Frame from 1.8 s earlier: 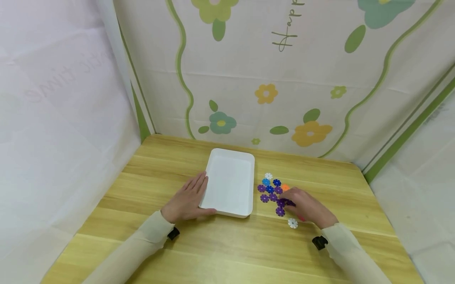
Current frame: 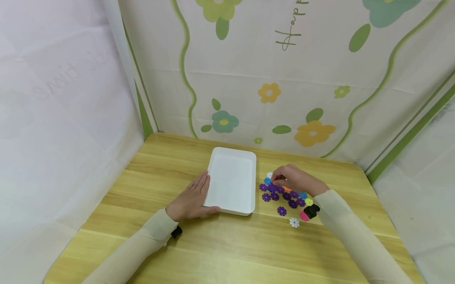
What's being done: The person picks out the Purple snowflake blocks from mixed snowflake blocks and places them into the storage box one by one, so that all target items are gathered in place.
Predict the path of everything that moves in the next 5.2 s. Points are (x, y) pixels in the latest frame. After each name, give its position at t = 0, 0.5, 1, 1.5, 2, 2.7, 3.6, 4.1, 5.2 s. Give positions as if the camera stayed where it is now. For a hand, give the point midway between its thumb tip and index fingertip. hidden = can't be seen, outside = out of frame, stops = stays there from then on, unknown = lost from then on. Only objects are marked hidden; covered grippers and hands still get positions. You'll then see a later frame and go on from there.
purple snowflake block: (273, 187) (243, 180) (221, 187) (214, 196) stops
purple snowflake block: (263, 187) (263, 187) (263, 187) (263, 187) (263, 187) (263, 187) (264, 187) (264, 176) (222, 178)
right hand: (274, 186) (243, 179) (221, 185) (215, 194) (223, 190) (264, 186) (263, 189) (266, 175) (223, 176)

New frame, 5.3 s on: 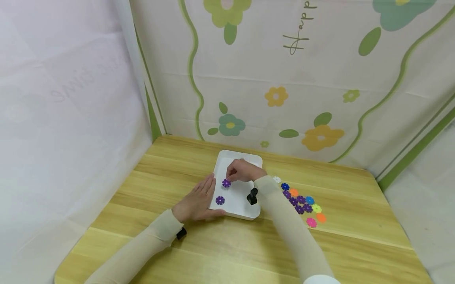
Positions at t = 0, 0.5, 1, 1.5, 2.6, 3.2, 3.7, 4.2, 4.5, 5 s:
purple snowflake block: (272, 201) (272, 201) (272, 201) (272, 201) (271, 201) (275, 201) (274, 187) (258, 175) (245, 174) (230, 176)
right hand: (228, 181) (225, 186) (232, 183) (261, 180) (270, 205) (275, 202) (277, 188) (261, 175) (247, 173) (232, 175)

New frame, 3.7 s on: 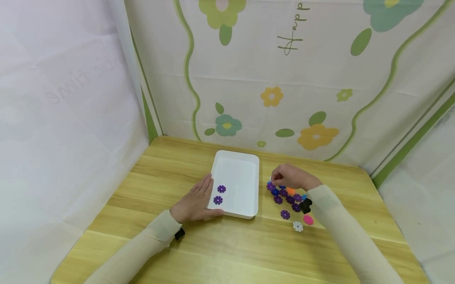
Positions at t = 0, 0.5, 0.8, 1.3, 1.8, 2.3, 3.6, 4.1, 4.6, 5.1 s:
purple snowflake block: (271, 185) (255, 174) (242, 173) (227, 175) (224, 178) stops
purple snowflake block: (278, 200) (278, 200) (278, 200) hidden hidden hidden (277, 199) (278, 199) (278, 195) (271, 180)
right hand: (274, 187) (258, 174) (245, 172) (229, 175) (226, 178) (234, 176) (278, 203) (277, 203) (281, 195) (274, 181)

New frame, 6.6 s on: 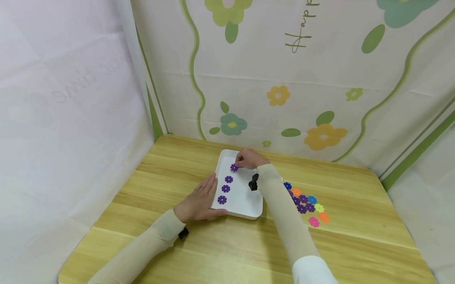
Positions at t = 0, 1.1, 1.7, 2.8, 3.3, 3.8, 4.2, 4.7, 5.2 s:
purple snowflake block: (290, 216) (290, 216) (290, 216) (291, 215) (291, 215) (293, 199) (277, 180) (251, 164) (238, 162)
right hand: (235, 166) (245, 165) (281, 191) (291, 219) (292, 219) (294, 200) (279, 179) (252, 164) (239, 161)

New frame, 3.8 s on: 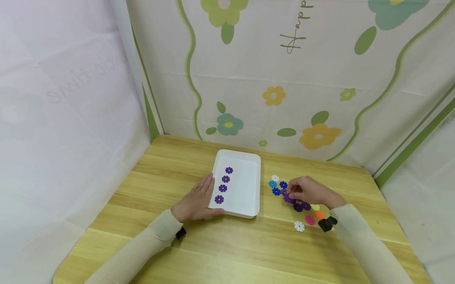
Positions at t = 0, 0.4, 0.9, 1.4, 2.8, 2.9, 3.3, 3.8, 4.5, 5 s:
purple snowflake block: (289, 197) (274, 179) (248, 164) (234, 161) stops
right hand: (290, 198) (275, 178) (249, 163) (236, 160) (252, 160) (258, 162) (281, 184) (285, 195) (286, 194) (282, 188)

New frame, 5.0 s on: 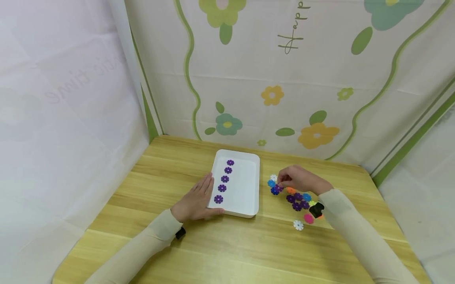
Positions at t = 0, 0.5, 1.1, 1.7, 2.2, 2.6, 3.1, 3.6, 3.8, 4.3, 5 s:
purple snowflake block: (278, 188) (261, 190) (245, 202) stops
right hand: (281, 188) (262, 190) (244, 200) (243, 202) (260, 190) (287, 191) (293, 201) (290, 201) stops

